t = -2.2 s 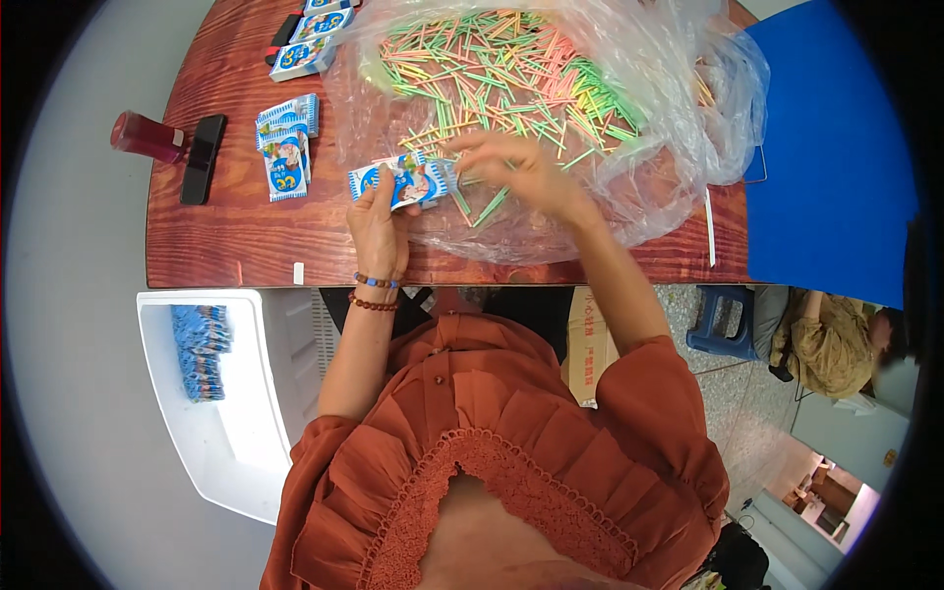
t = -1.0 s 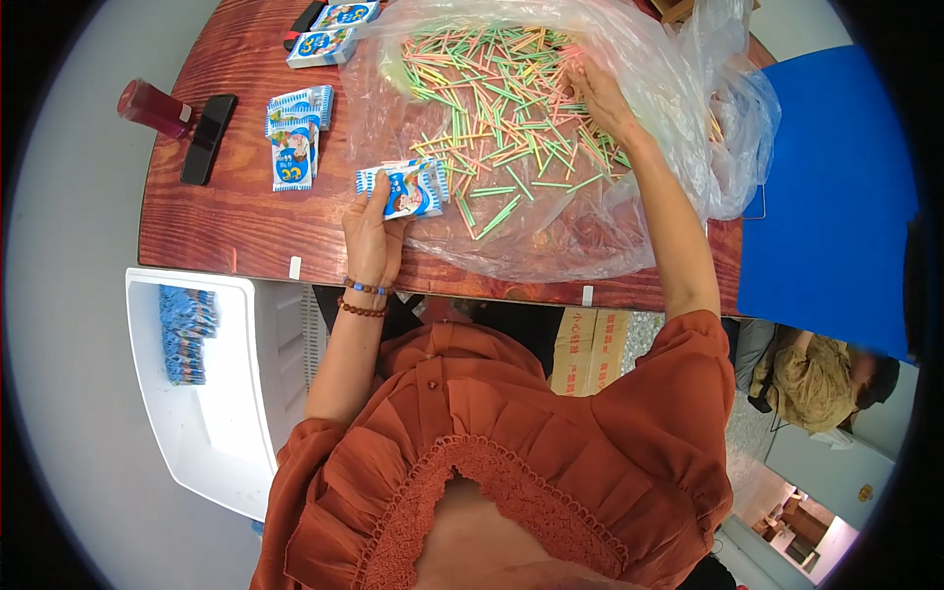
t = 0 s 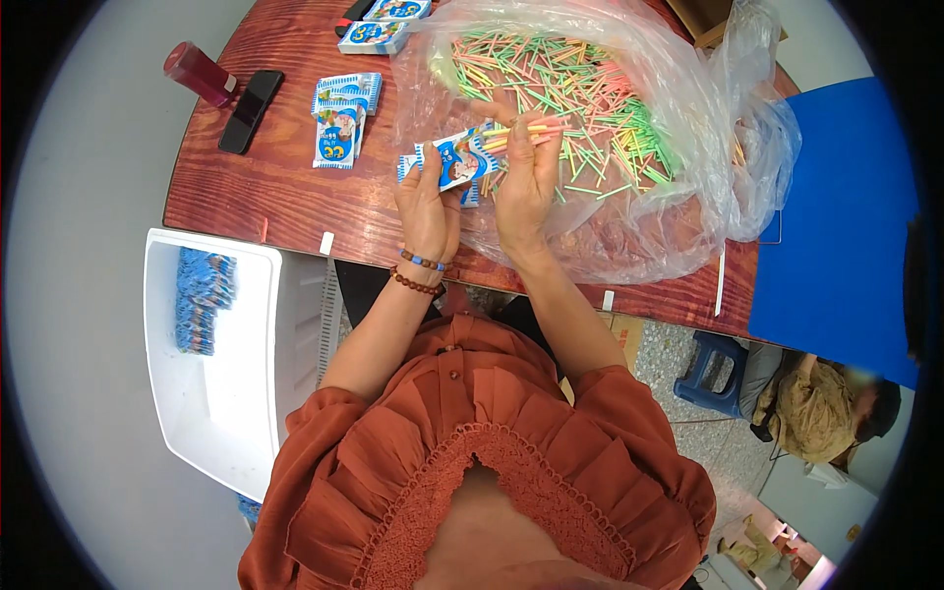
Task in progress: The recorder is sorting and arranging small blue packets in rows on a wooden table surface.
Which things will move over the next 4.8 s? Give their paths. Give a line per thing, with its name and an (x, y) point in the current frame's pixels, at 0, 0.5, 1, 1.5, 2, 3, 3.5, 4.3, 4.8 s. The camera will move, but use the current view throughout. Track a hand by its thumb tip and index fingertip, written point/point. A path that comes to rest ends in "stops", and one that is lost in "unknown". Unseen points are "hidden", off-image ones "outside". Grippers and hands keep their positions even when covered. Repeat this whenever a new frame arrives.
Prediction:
blue and white candy packet: (463, 158) (457, 144) (439, 137) (338, 139) stops
blue and white candy packet: (463, 193) (463, 193) (463, 193) (463, 193) (434, 179) (454, 177) (463, 169) (463, 174) (455, 172)
left hand: (430, 148)/(451, 151) (424, 138)/(451, 131) (407, 131)/(426, 116) (328, 153)/(310, 145) (391, 161)/(369, 143) (427, 160)/(432, 158) (424, 151)/(441, 161) (421, 159)/(440, 169) (412, 159)/(428, 167)
right hand: (523, 125)/(508, 119) (500, 117)/(487, 90) (460, 126)/(452, 122) (353, 112)/(361, 113) (452, 166)/(465, 156) (470, 168)/(469, 167) (501, 173)/(498, 159) (631, 124)/(628, 117) (610, 82)/(604, 71)

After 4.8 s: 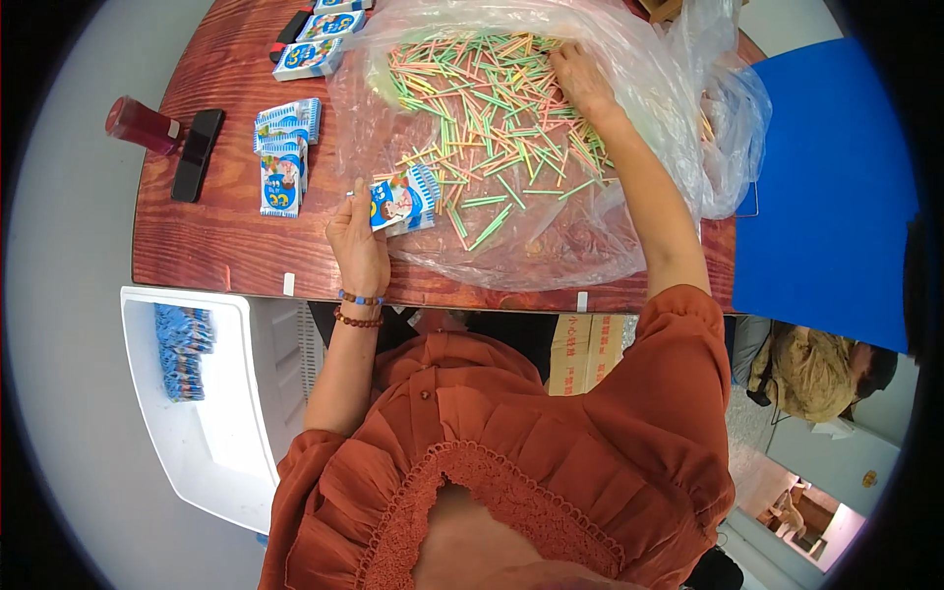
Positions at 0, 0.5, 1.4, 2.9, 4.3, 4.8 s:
blue and white candy packet: (401, 199) (387, 195) (391, 203) (269, 194) (278, 194) (278, 194)
blue and white candy packet: (411, 220) (411, 220) (411, 220) (411, 220) (404, 183) (410, 182)
bunch of pink candy sticks: hidden (557, 55) (467, 145) hidden hidden hidden
left hand: (359, 186)/(377, 192) (353, 187)/(372, 189) (357, 182)/(382, 190) (299, 197)/(258, 199) (377, 177)/(381, 177) (372, 174)/(386, 182)
right hand: (562, 70)/(555, 58) (561, 63)/(558, 56) (472, 126)/(454, 120) (298, 159)/(305, 146) (417, 183)/(415, 181) (456, 179)/(452, 168)

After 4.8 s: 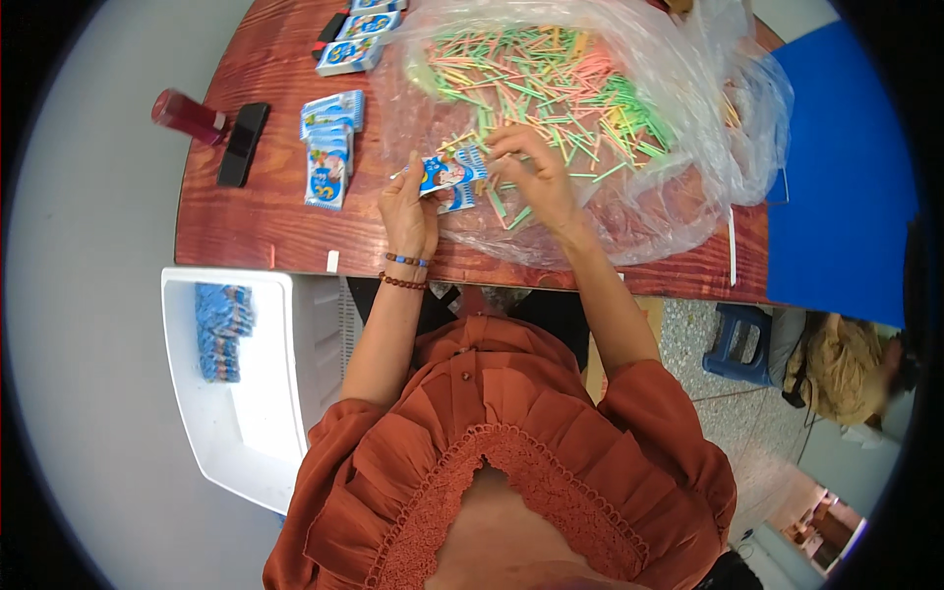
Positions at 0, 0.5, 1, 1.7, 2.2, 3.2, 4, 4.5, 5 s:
blue and white candy packet: (451, 170) (438, 169) (452, 168) (424, 194) (427, 189) (431, 187) (449, 167) (456, 160) (456, 156)
bunch of multicolored candy sticks: hidden hidden hidden hidden (458, 71) (506, 84) (529, 96) (506, 123) hidden
left hand: (416, 159)/(429, 166) (442, 161)/(459, 160) (449, 158)/(470, 158) (385, 177)/(402, 178) (385, 170)/(401, 177) (392, 172)/(410, 174) (414, 162)/(436, 164) (419, 158)/(439, 158) (419, 154)/(440, 148)
right hand: (495, 160)/(491, 150) (464, 207)/(465, 190) (475, 208)/(477, 171) (441, 70)/(453, 48) (464, 73)/(478, 67) (516, 93)/(517, 88) (531, 75)/(524, 80) (505, 107)/(483, 111) (478, 125)/(451, 119)

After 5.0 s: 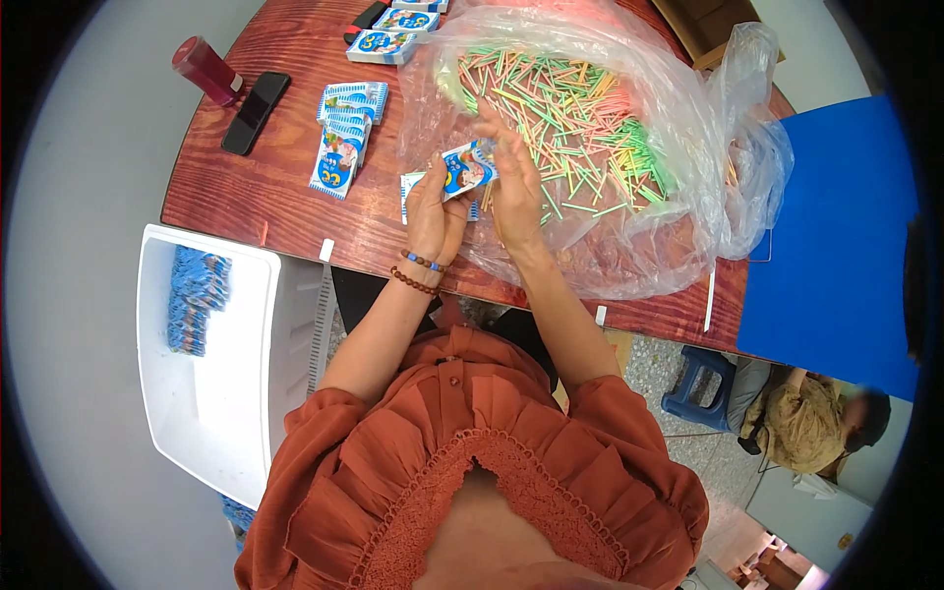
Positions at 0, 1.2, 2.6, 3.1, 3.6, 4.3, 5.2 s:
blue and white candy packet: (468, 167) (442, 159) (339, 165) (337, 174) stops
blue and white candy packet: (438, 199) (438, 199) (438, 199) (439, 196) (435, 181) (431, 171) (464, 189)
left hand: (434, 158)/(455, 156) (410, 158)/(427, 150) (352, 178)/(307, 165) (408, 192)/(386, 173) (425, 177)/(394, 158) (415, 165)/(415, 158) (433, 168)/(448, 177)
right hand: (504, 142)/(477, 130) (480, 131)/(483, 129) (436, 159)/(443, 141) (455, 185)/(467, 176) (461, 160)/(460, 157) (455, 168)/(450, 168) (479, 206)/(473, 188)

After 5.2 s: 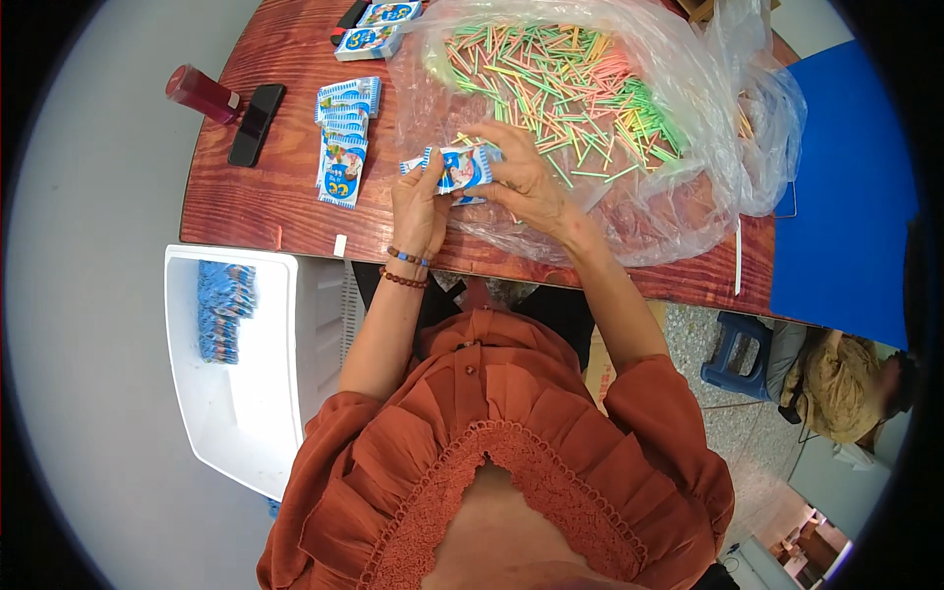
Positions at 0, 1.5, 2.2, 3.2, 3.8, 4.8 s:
blue and white candy packet: (462, 168) (449, 168) (468, 145) (467, 143) (455, 129) (339, 171)
bunch of pink candy sticks: hidden (604, 58) (534, 110) (500, 128) hidden hidden
left hand: (432, 153)/(449, 160) (421, 159)/(436, 163) (436, 139)/(455, 148) (433, 145)/(452, 141) (428, 132)/(451, 121) (363, 187)/(315, 177)
right hand: (481, 184)/(472, 166) (608, 53)/(601, 48) (544, 92)/(517, 91) (509, 116)/(485, 96) (479, 88)/(460, 67) (359, 141)/(371, 143)

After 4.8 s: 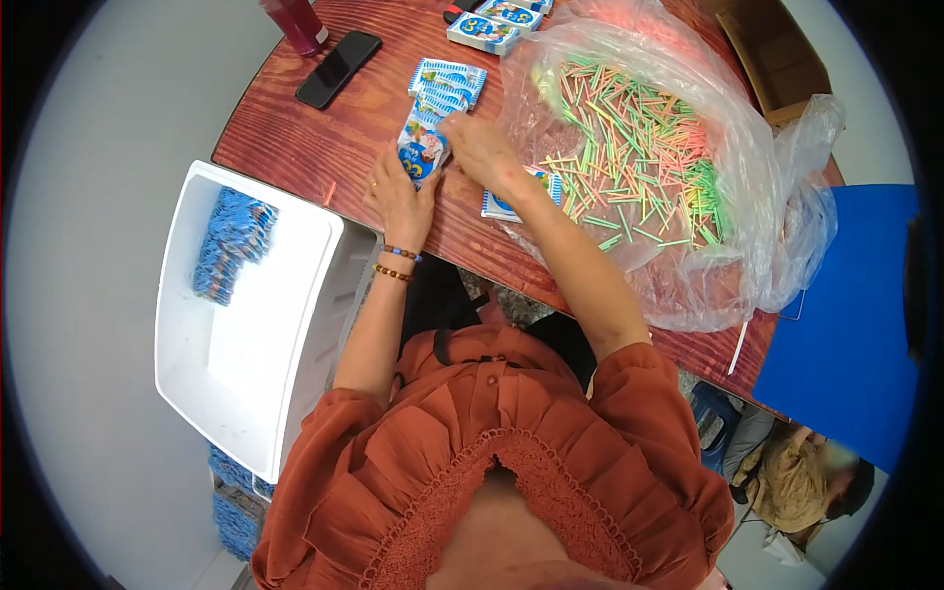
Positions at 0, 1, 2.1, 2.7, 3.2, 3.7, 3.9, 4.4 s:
blue and white candy packet: (522, 193) (516, 173) (545, 176) (554, 193) (557, 189) (543, 188) (531, 179) (531, 178)
left hand: (434, 171)/(388, 143) (509, 167)/(500, 154) (516, 160)/(527, 167) (532, 168)/(542, 174) (529, 171)/(541, 183) (514, 170)/(526, 178) (503, 166)/(517, 174) (502, 165)/(517, 171)
right hand: (449, 125)/(456, 131) (558, 169)/(558, 174) (588, 174)/(578, 177) (556, 218)/(544, 191) (577, 216)/(570, 203) (675, 145)/(673, 133) (677, 140)/(670, 126) (669, 135)/(665, 124)

